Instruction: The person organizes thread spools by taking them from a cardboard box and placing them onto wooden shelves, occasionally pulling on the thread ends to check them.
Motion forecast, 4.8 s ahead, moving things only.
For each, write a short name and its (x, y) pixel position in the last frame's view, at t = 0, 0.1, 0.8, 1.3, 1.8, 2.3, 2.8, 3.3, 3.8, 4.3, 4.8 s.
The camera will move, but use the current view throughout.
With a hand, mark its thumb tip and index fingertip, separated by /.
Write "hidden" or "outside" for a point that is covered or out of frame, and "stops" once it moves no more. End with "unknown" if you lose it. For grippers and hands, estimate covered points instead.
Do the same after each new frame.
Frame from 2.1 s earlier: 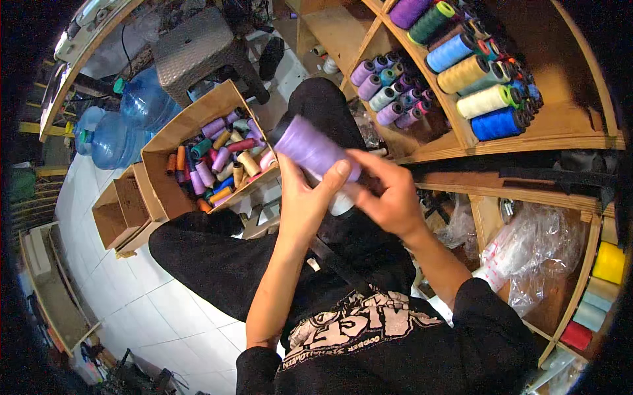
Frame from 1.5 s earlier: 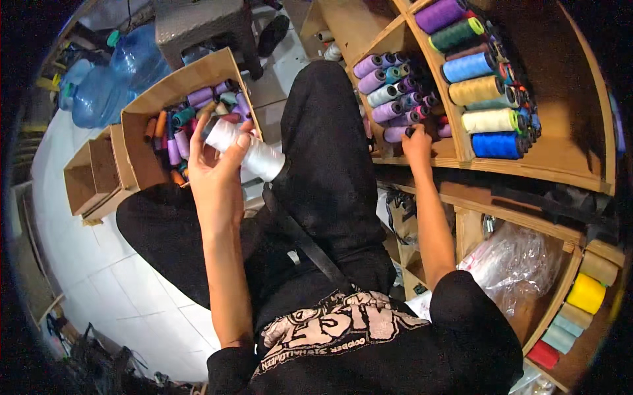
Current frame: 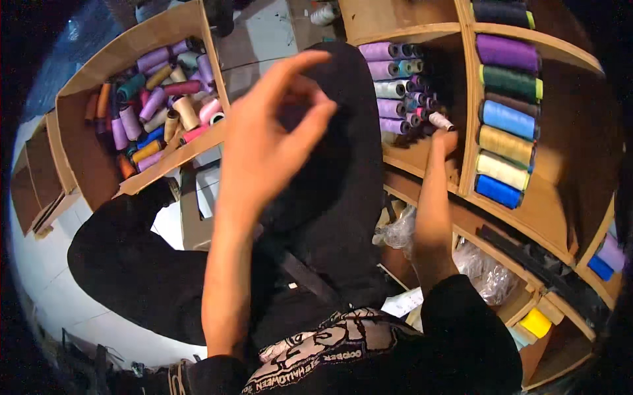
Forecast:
cream thread spool: (186, 112) (186, 112) (186, 112) (186, 112) (186, 112) (182, 115) (140, 107) (123, 74) outside (402, 10) (410, 1)
tan thread spool: (171, 125) (171, 125) (171, 125) (171, 125) (168, 133) (154, 124) (137, 112) (115, 97) (371, 52) (374, 80) (387, 89)
maroon thread spool: (182, 88) (182, 88) (182, 88) (182, 88) (182, 88) (182, 88) (179, 87) (167, 61) (416, 132) (428, 135) (435, 127)
left hand: (313, 100)/(306, 52) (342, 107)/(341, 67) (227, 63)/(218, 40) (173, 120)/(159, 114) (198, 118)/(183, 99) (186, 122)/(181, 109) (154, 120)/(145, 118) (126, 87)/(121, 70) outside (388, 51)/(376, 43) (393, 52)/(381, 45)
right hand: (442, 121)/(448, 122) (437, 113)/(440, 119) (429, 108)/(435, 119) (375, 61)/(374, 51) (358, 63)/(359, 53) (308, 41)/(308, 31) (180, 93)/(185, 78) (182, 57)/(196, 37) (429, 139)/(432, 136) (436, 130)/(438, 142) (435, 116)/(439, 125)

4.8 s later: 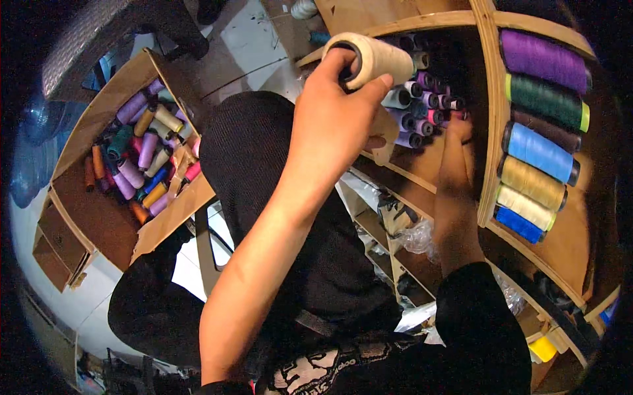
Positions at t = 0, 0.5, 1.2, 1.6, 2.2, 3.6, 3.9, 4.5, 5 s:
lavender thread spool: (408, 139) (408, 139) (408, 139) (408, 139) (408, 139) (408, 139) (408, 139) (422, 145) (442, 128)
cream thread spool: (369, 60) (433, 150) (471, 132) (461, 139) (452, 126) (458, 140) (458, 140) (458, 140) hidden
tan thread spool: (382, 133) (395, 170) (390, 154) (395, 152) (399, 151) (405, 146) (400, 147) stops
left hand: (385, 76)/(369, 62) (425, 125)/(414, 110) (406, 98)/(379, 71) (416, 102)/(385, 78) (410, 101)/(385, 83) (409, 98)/(388, 80) (405, 98)/(383, 77) stops
right hand: (454, 104)/(460, 113) (447, 141)/(430, 113) (482, 146)/(472, 143) (467, 129)/(472, 125) (461, 121)/(468, 121) (452, 110)/(464, 101) (443, 111)/(454, 100) (419, 142)/(420, 129) (449, 124)/(457, 117)

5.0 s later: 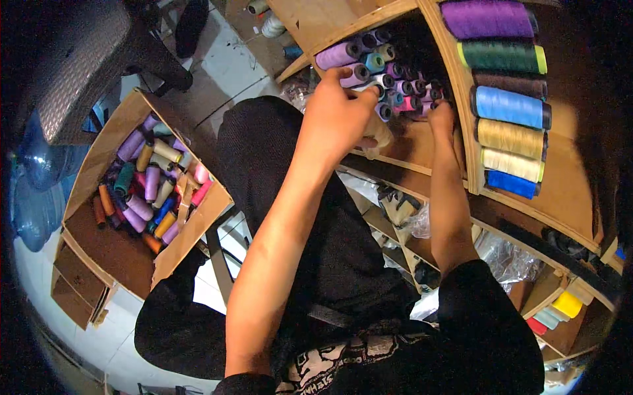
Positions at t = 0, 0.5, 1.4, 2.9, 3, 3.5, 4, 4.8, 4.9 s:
lavender thread spool: (421, 112) (431, 115) (422, 111) (409, 105) (408, 105) (410, 106) (410, 106) hidden hidden
tan thread spool: (378, 131) (390, 129) (380, 128) (373, 124) (373, 125) (379, 133) (398, 121) hidden hidden
slim bright pink thread spool: (408, 103) (408, 103) (417, 126) (410, 125) (410, 125) (410, 125) hidden hidden hidden
left hand: (373, 89)/(348, 73) (379, 89)/(354, 73) (376, 88)/(353, 72) (369, 84)/(345, 73) (370, 84)/(347, 72) (380, 89)/(364, 88) (369, 92)/(356, 85) (158, 194)/(137, 186) (165, 190)/(146, 179)
right hand: (429, 107)/(435, 99) (433, 106)/(439, 102) (428, 120)/(433, 119) (408, 96)/(418, 90) (408, 97)/(420, 92) (402, 125)/(391, 121) (405, 119)/(419, 111) (345, 81)/(345, 67) (333, 83)/(333, 71)

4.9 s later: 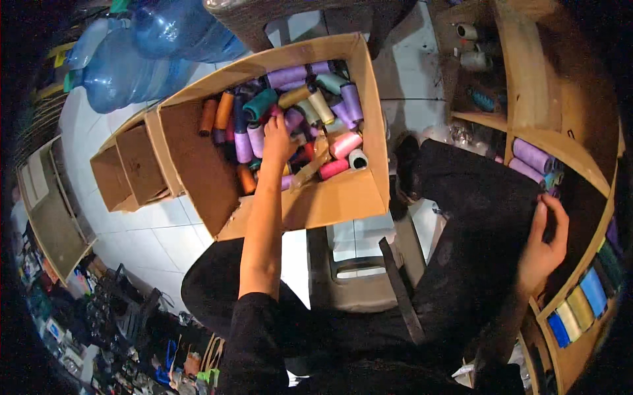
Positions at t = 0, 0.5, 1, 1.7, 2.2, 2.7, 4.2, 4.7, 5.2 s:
pale gray thread spool: hidden hidden hidden hidden hidden (312, 140) (531, 213) (539, 227) (540, 241)
thick bright pink thread spool: hidden hidden hidden hidden hidden (299, 156) (404, 348) (453, 355) (501, 341)
lavender thread spool: (256, 139) (256, 139) (256, 139) (256, 139) (256, 139) (276, 135) (270, 225) (338, 258) (439, 338)
left hand: (292, 136)/(278, 113) (289, 132)/(284, 114) (299, 120)/(269, 110) (305, 123)/(267, 111) (302, 120)/(265, 114) (308, 127)/(296, 120) (319, 263)/(329, 199) (389, 294)/(382, 230) (434, 357)/(480, 280)
right hand: (543, 204)/(548, 194) (543, 207)/(547, 197) (541, 204)/(544, 195) (539, 198)/(541, 190) (535, 194)/(537, 186) (521, 181)/(525, 170) (529, 206)/(544, 204) (542, 217)/(557, 220) (484, 332)/(498, 285)

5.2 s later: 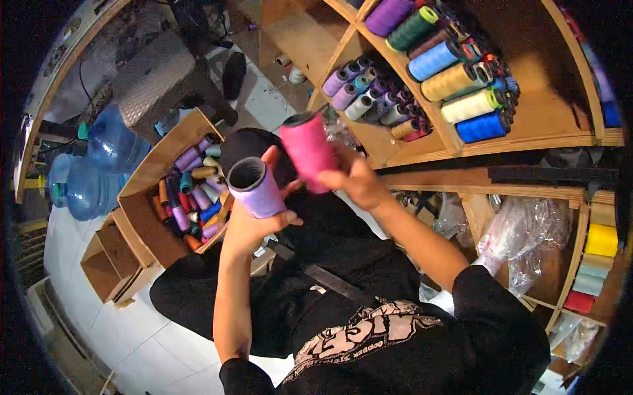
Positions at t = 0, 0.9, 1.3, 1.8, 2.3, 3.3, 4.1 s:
thick bright pink thread spool: (310, 151) (402, 143) (396, 146) stops
lavender thread spool: (257, 188) (189, 179) (221, 180) (268, 181) (242, 183) (232, 181) (224, 181)
left hand: (291, 217)/(266, 146) (226, 187)/(205, 155) (213, 182)/(236, 151) (259, 193)/(276, 159) (250, 195)/(256, 161) (238, 188)/(244, 169) (220, 188)/(233, 166)
right hand: (322, 173)/(314, 147) (403, 139)/(410, 133) (330, 169)/(324, 146) (308, 203)/(302, 187) (271, 181)/(272, 165) (258, 173)/(259, 162) (256, 142)/(255, 138)

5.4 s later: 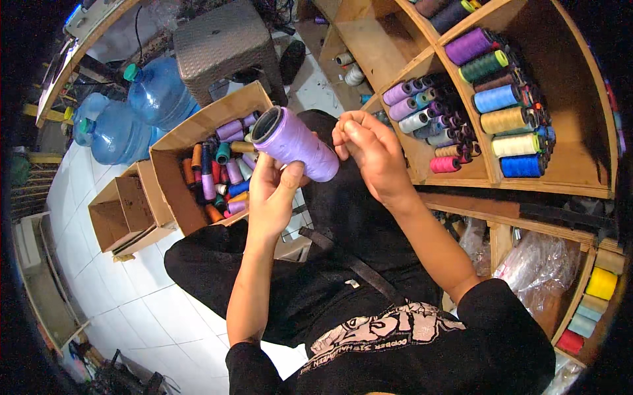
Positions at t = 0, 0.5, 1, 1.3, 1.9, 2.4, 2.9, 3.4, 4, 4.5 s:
lavender thread spool: (296, 144) (288, 142) (288, 137) (281, 140) (269, 143) (252, 140) (235, 145) (266, 147) (265, 146) (264, 137)
left hand: (297, 157)/(294, 130) (296, 156)/(288, 134) (284, 149)/(281, 126) (276, 145)/(277, 126) (257, 146)/(270, 134) (258, 142)/(250, 130) (253, 143)/(212, 130) (228, 145)/(241, 131) (283, 156)/(242, 141) (242, 152)/(241, 137)
right hand: (347, 123)/(336, 126) (317, 142)/(321, 134) (370, 42)/(370, 45) (349, 68)/(354, 51) (311, 135)/(312, 133) (339, 136)/(331, 154) (315, 156)/(307, 148) (297, 164)/(298, 168) (296, 124)/(302, 134) (298, 133)/(298, 109)

